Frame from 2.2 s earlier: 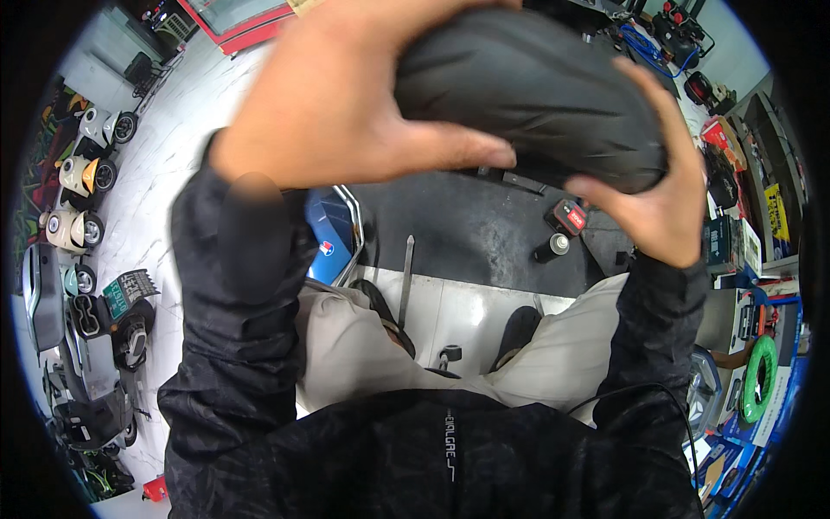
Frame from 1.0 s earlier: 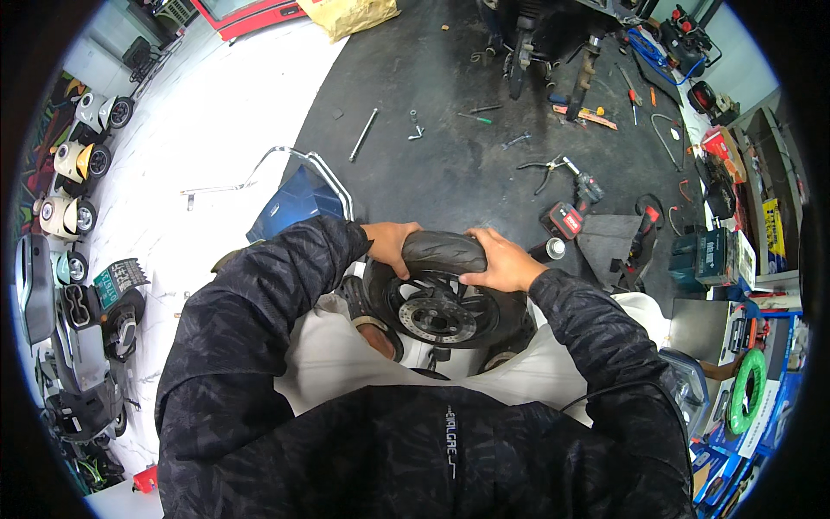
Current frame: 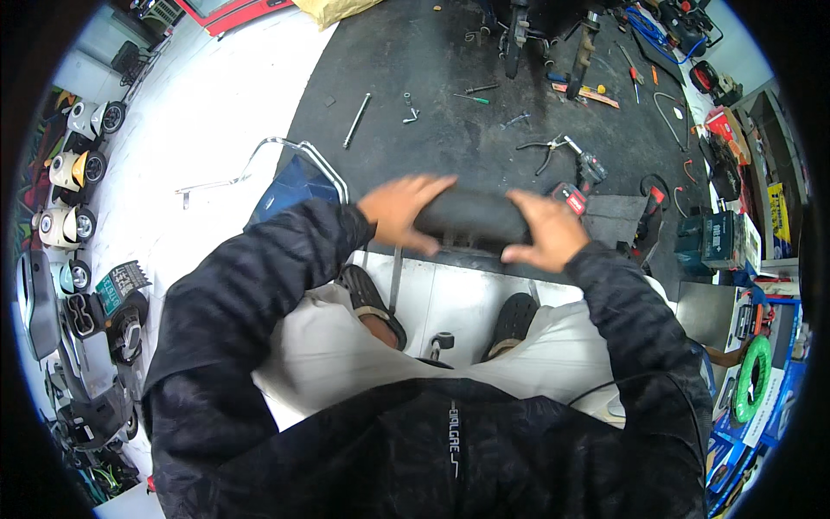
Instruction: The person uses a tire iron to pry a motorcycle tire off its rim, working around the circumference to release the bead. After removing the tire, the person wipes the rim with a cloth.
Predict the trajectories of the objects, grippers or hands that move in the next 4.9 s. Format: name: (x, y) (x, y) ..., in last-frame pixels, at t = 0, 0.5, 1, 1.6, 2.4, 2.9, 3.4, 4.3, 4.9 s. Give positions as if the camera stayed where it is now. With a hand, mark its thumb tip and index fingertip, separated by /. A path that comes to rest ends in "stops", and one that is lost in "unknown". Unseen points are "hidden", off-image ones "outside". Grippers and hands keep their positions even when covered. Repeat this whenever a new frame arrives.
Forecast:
black scooter wheel with tire: (471, 223) (451, 273) (484, 152) (451, 245) (517, 193) (464, 217) (460, 223) (473, 214) (453, 211)
left hand: (441, 236)/(459, 164) (408, 265)/(415, 217) (384, 160)/(423, 78) (411, 252)/(425, 197) (444, 216)/(496, 136) (425, 219)/(452, 165) (412, 223)/(425, 178) (436, 226)/(460, 176) (419, 222)/(427, 175)
right hand: (507, 241)/(517, 175) (478, 261)/(480, 213) (568, 202)/(600, 129) (485, 264)/(488, 208) (562, 253)/(589, 181) (498, 246)/(501, 187) (487, 244)/(492, 184) (490, 248)/(496, 183) (478, 231)/(485, 171)

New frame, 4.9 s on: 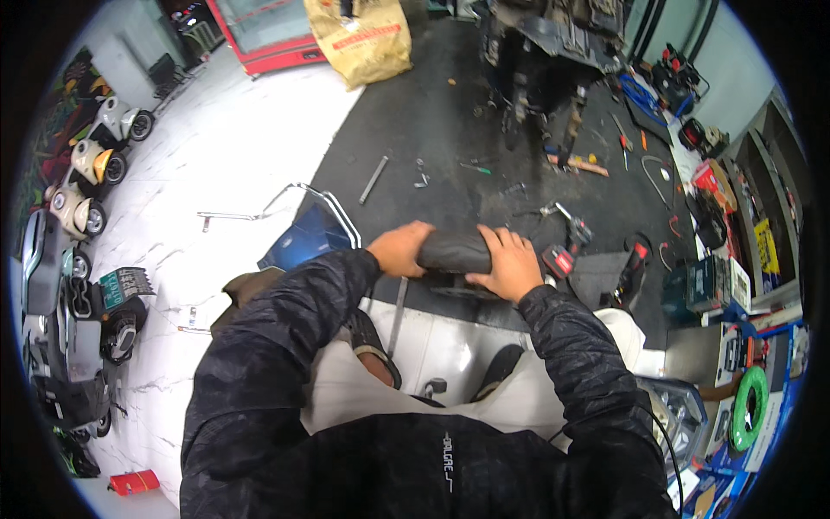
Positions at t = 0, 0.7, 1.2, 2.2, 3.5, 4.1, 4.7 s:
black scooter wheel with tire: (454, 262) (514, 239) (460, 281) (470, 271) (487, 241) (466, 277) (477, 249)
left hand: (423, 271)/(433, 231) (470, 261)/(498, 194) (422, 290)/(445, 245) (442, 281)/(457, 224) (450, 269)/(482, 185) (441, 286)/(465, 244) (452, 273)/(481, 206)
right hand: (475, 280)/(483, 228) (537, 279)/(562, 204) (494, 303)/(490, 250) (499, 293)/(513, 233) (508, 291)/(531, 196) (484, 294)/(476, 243) (497, 277)/(509, 208)

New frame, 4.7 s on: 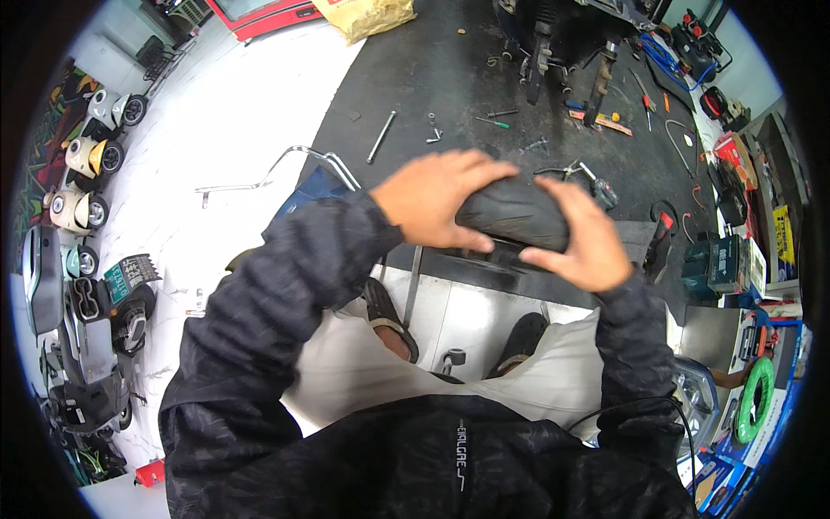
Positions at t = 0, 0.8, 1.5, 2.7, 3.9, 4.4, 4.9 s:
black scooter wheel with tire: (506, 223) (513, 188) (486, 227) (439, 297) (487, 188) stops
left hand: (477, 250)/(511, 173) (467, 206)/(496, 142) (452, 216)/(445, 169) (426, 253)/(399, 231) (435, 221)/(426, 232) (534, 84)/(573, 129) (703, 165)/(706, 120)
right hand: (528, 256)/(543, 176) (533, 224)/(549, 158) (521, 224)/(537, 180) (475, 284)/(488, 265) (539, 215)/(542, 202) (544, 153)/(568, 124) (643, 157)/(603, 130)

